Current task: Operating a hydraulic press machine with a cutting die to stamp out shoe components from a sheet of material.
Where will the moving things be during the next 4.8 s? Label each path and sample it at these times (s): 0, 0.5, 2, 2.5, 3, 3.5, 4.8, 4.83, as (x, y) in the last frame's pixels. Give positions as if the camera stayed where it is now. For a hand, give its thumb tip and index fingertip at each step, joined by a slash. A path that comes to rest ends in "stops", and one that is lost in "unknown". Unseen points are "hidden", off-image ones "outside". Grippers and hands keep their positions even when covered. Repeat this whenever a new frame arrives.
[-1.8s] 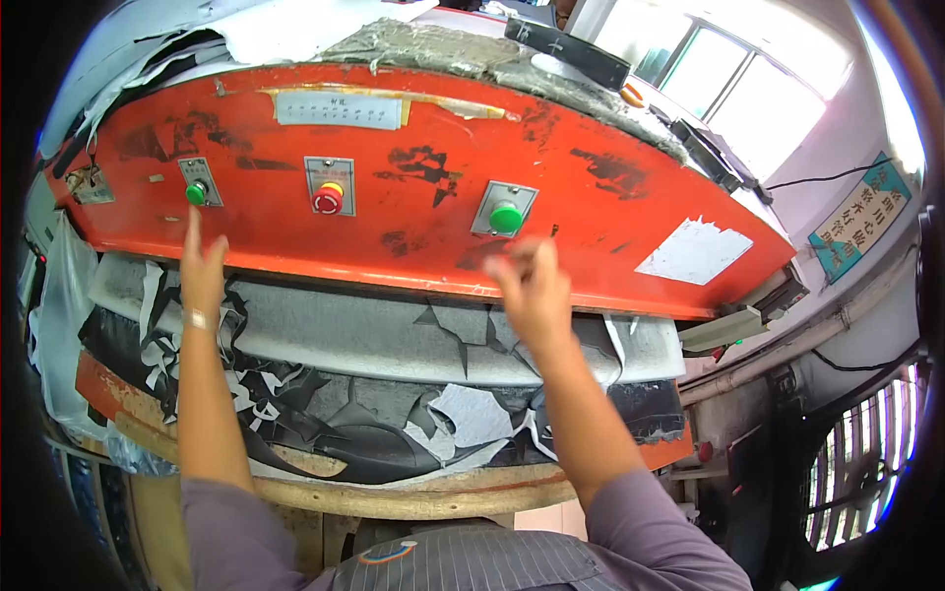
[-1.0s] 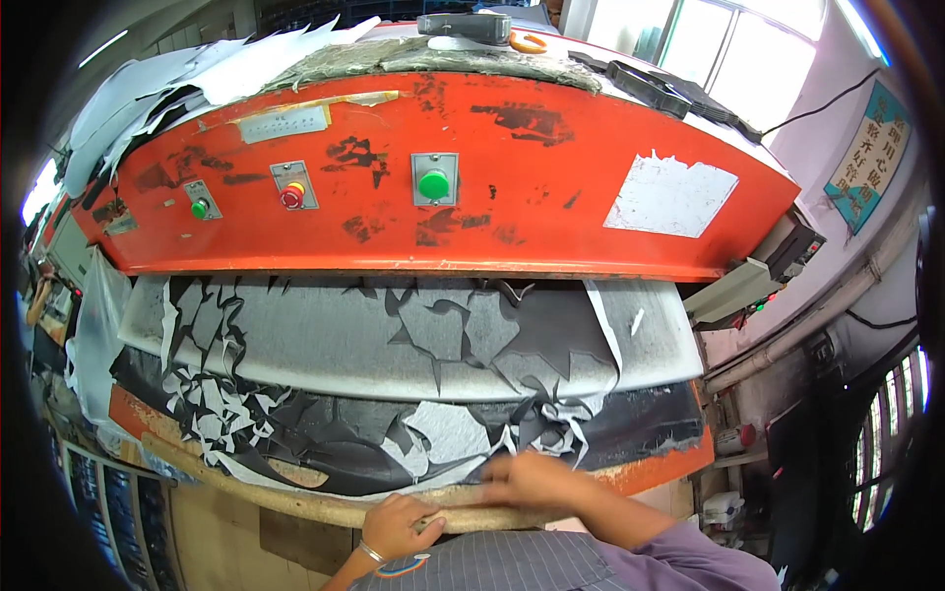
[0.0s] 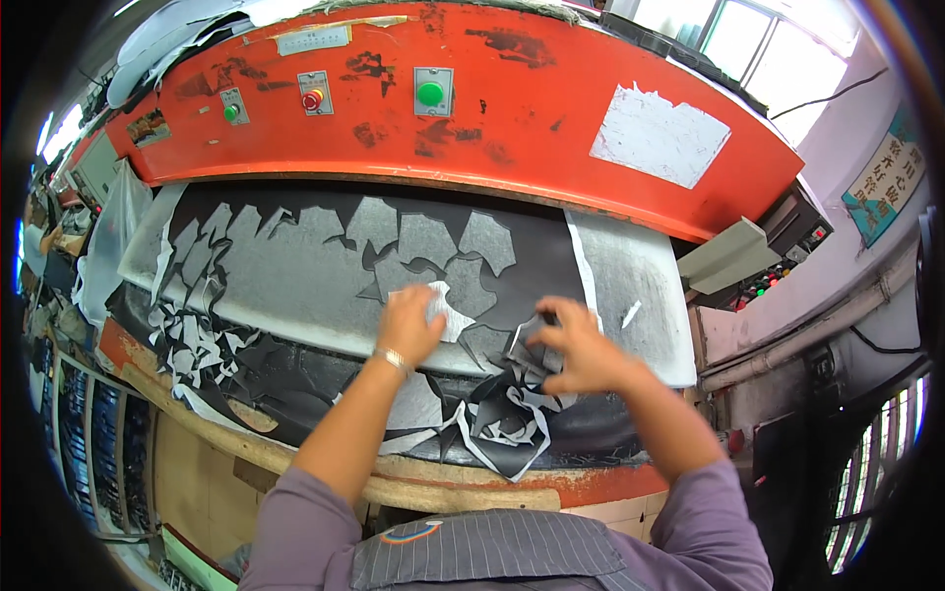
metal cutting die: (534, 343) (529, 299) (538, 302) (538, 303) (543, 290) hidden (525, 277) (531, 288)
black and white cut shoe piece: (449, 312) (448, 313) hidden hidden (404, 375) stops
left hand: (443, 322)/(435, 292) (441, 317)/(421, 293) (493, 325)/(492, 285) (491, 329)/(492, 289) (365, 256)/(353, 219) (175, 219)/(171, 191) (480, 299)/(478, 270) (486, 308)/(485, 280)
right hand: (550, 383)/(534, 347) (561, 325)/(545, 326) (533, 357)/(575, 304) (536, 361)/(572, 304) (539, 352)/(588, 311) (382, 222)/(413, 204) (506, 320)/(531, 289) (512, 328)/(535, 296)

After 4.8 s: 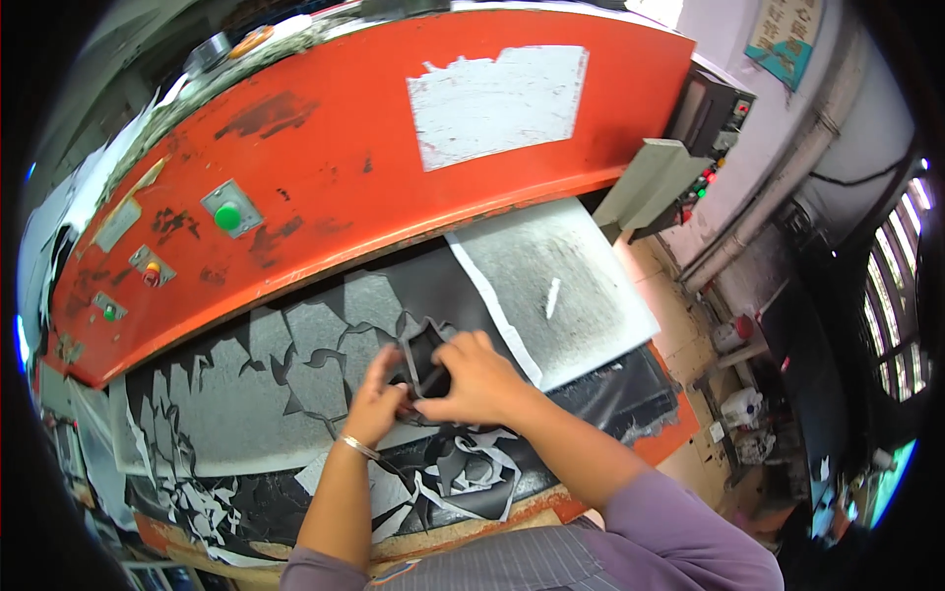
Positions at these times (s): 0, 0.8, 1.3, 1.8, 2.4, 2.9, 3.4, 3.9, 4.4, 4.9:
metal cutting die: (428, 356) (461, 307) (463, 296) (455, 296) (441, 299) (441, 299) (441, 299) (441, 299) (449, 301) (497, 403)
sliding press table with white cutting board: (391, 418) (391, 418) (391, 418) (391, 418) (391, 418) (391, 418) (340, 420) (357, 419) (369, 434) (369, 434)
black and white cut shoe piece: hidden (489, 406) (480, 442) (480, 442) (480, 442) (480, 442) (480, 442) (480, 442) (503, 451) (487, 447)
left hand: (401, 389)/(393, 356) (450, 426)/(462, 404) (442, 409)/(419, 373) (444, 359)/(408, 318) (429, 363)/(385, 324) (127, 359)/(106, 358) (387, 569)/(383, 553) (414, 541)/(406, 536) (496, 479)/(487, 449) (460, 384)/(456, 372)
right hand: (429, 404)/(441, 355) (452, 266)/(431, 253) (486, 283)/(495, 281) (476, 342)/(496, 292) (469, 346)/(491, 296) (212, 301)/(235, 270) (454, 568)/(441, 543) (468, 546)/(463, 518) (464, 342)/(472, 301) (525, 441)/(515, 402)

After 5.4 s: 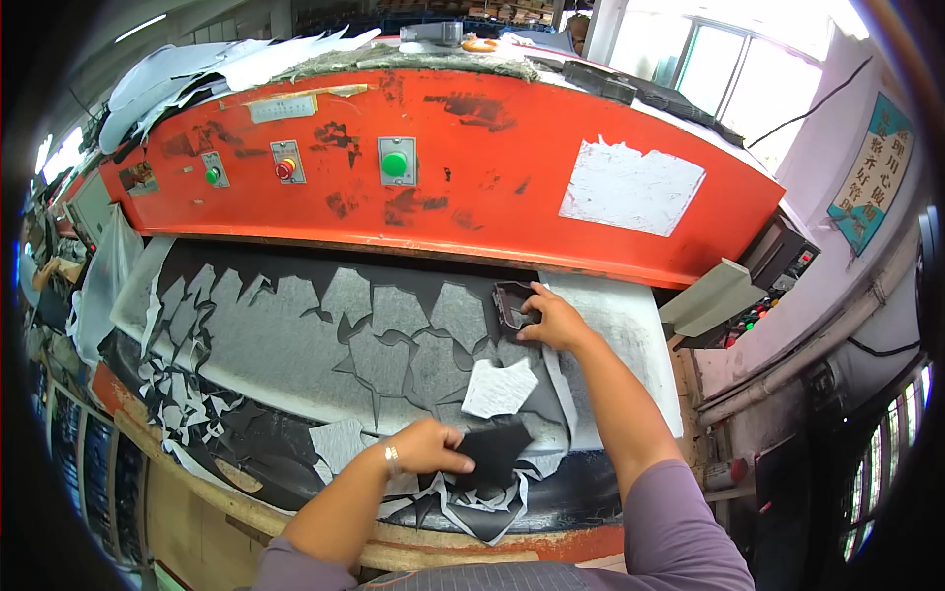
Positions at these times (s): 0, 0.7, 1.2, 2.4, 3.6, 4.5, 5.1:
metal cutting die: (515, 304) (510, 283) (511, 287) (503, 289) hidden (506, 283) (582, 413)
sliding press table with white cutting board: (387, 406) (387, 406) (387, 406) (387, 406) (382, 397) (368, 412) (368, 412)
stack of white-backed cut pieces: (343, 446) (343, 446) (343, 446) (343, 446) (343, 446) (365, 474) (401, 497)
black and white cut shoe piece: (495, 448) (458, 492) (458, 492) (458, 492) (463, 501) (395, 490) (331, 507)
left hand: (469, 469)/(453, 458) (493, 325)/(483, 299) (490, 330)/(484, 306) (461, 315)/(459, 294) (449, 485)/(443, 448) (369, 489)/(343, 464) (350, 520)/(343, 505)
right hand: (522, 339)/(526, 310) (532, 309)/(550, 280) (536, 313)/(554, 282) (533, 307)/(551, 275) (452, 568)/(462, 545) (516, 304)/(523, 293) (606, 428)/(595, 423)

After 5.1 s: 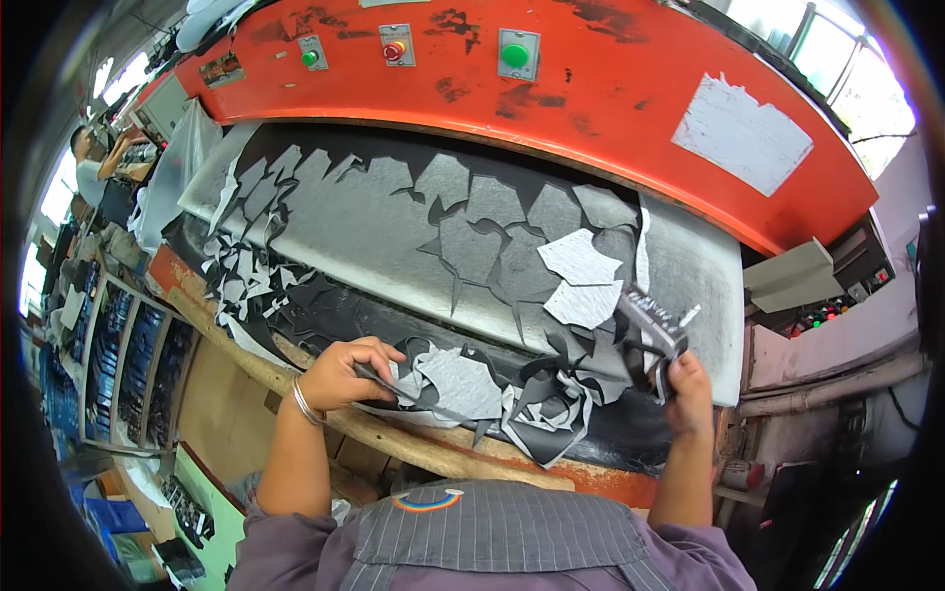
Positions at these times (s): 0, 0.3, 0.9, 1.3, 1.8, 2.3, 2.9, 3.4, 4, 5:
metal cutting die: (650, 337) (540, 440) (556, 427) stops
black material sheet with white backing: (450, 219) (450, 219) (450, 219) (450, 219) (450, 219) (450, 219) (450, 219) (450, 219) (450, 219) (408, 172)
stack of white-backed cut pieces: (455, 383) (456, 395) (368, 438) (315, 459) (293, 508) (248, 498) (299, 471) (333, 508) (283, 539) hidden
black and white cut shoe piece: (381, 380) (441, 424) (384, 453) (328, 474) (291, 521) (257, 506) hidden hidden hidden hidden
black and white cut shoe piece: (583, 303) (583, 303) (583, 303) (566, 294) (498, 320) (370, 364) (519, 321) hidden hidden hidden
black and white cut shoe piece: (579, 257) (579, 257) (567, 254) (550, 289) (623, 315) (214, 499) (290, 504) (310, 543) (267, 571) hidden
left hand: (395, 399)/(392, 381) (437, 395)/(431, 379) (350, 449)/(338, 422) (305, 466)/(302, 456) (290, 516)/(281, 500) (254, 522)/(245, 500) (294, 489)/(276, 459) (329, 517)/(327, 500) (279, 540)/(273, 527) (221, 501)/(223, 497)
right hand: (671, 356)/(660, 350) (577, 459)/(583, 451) (584, 283)/(589, 259) (578, 323)/(592, 289) (629, 330)/(643, 312) (265, 483)/(248, 468) (525, 341)/(522, 290) (612, 363)/(623, 355) (291, 534)/(273, 522) (619, 283)/(654, 266)

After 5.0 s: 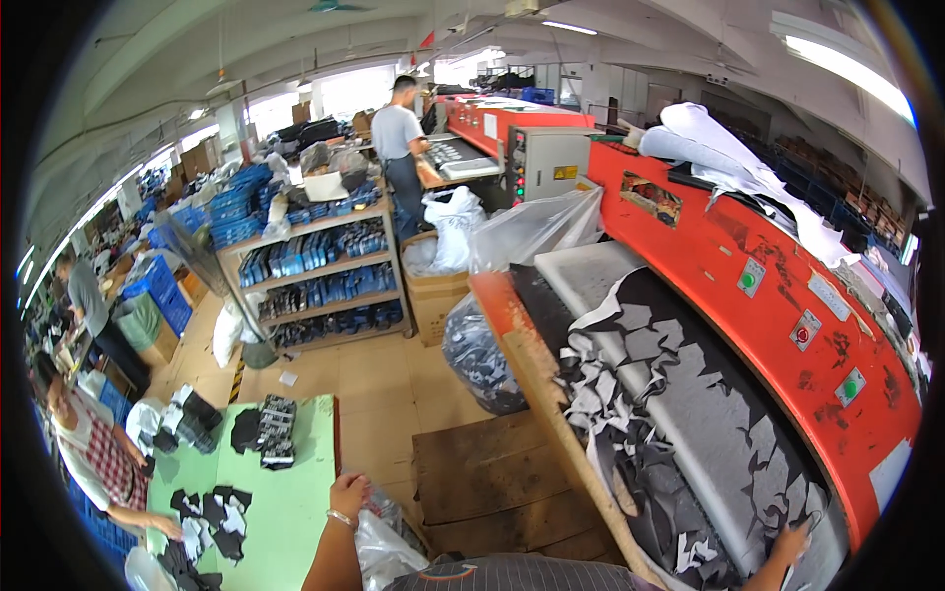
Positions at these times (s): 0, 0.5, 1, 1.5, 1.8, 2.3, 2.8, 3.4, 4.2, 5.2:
metal cutting die: outside outside outside outside outside outside hidden hidden outside (615, 274)
black material sheet with white backing: (716, 384) (707, 364) (707, 369) (718, 364) (739, 381) (694, 431) (734, 398) (744, 395) (717, 369) (680, 334)
left hand: (363, 476)/(363, 473) (594, 343)/(592, 336) (647, 368)/(645, 357) (583, 354)/(570, 351) (561, 356)/(543, 352) (537, 323)/(542, 309) (611, 276)/(598, 269) (616, 260)/(608, 247) (599, 340)/(599, 335) (588, 294)/(594, 289)
right hand: (785, 532)/(805, 530) (795, 545)/(806, 544) (782, 545)/(785, 547) (777, 555)/(780, 555) (774, 576)/(773, 577) unknown

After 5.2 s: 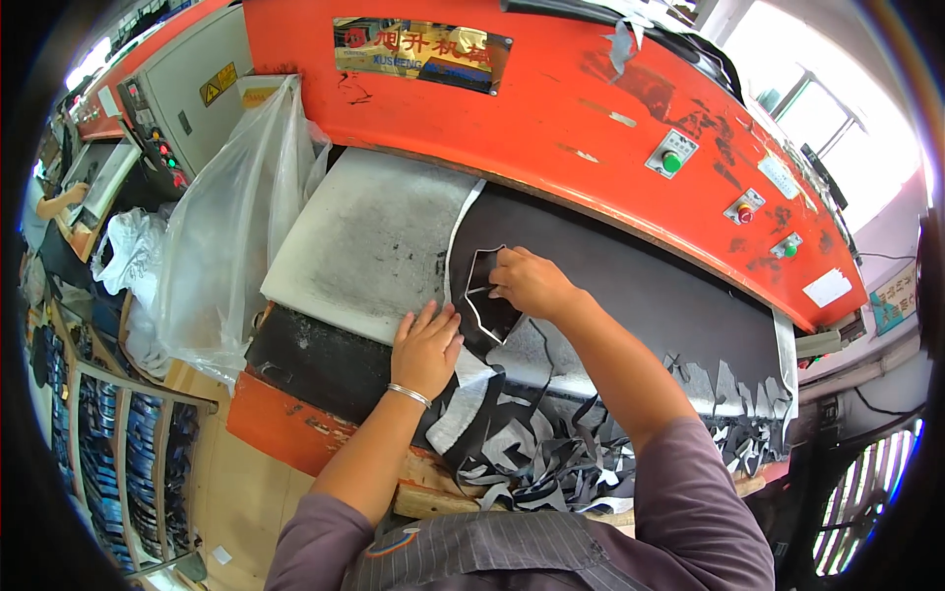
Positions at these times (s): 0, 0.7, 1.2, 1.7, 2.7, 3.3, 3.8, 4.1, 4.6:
metal cutting die: (495, 293) (484, 285) (494, 289) (506, 313) hidden (483, 295) (549, 357) (593, 337) (513, 263)
sliding press table with white cutting board: (546, 369) (546, 369) (546, 369) (546, 369) (571, 380) (554, 397) stops
black and white cut shoe piece: hidden hidden hidden hidden hidden hidden (474, 397) (470, 455) (436, 446)
left hand: (458, 340)/(455, 319) (453, 331)/(444, 292) (452, 330)/(442, 296) (560, 337)/(558, 320) (502, 510)/(486, 508) (445, 432)/(445, 417) (481, 388)/(476, 398) (494, 440)/(482, 418) (460, 281)/(457, 236)
right hand: (496, 296)/(500, 288) (498, 346)/(534, 281) (497, 349)/(536, 281) (725, 336)/(750, 318) (671, 404)/(674, 375) (447, 333)/(475, 310) (543, 408)/(544, 394) (613, 371)/(607, 365) (553, 268)/(541, 266)

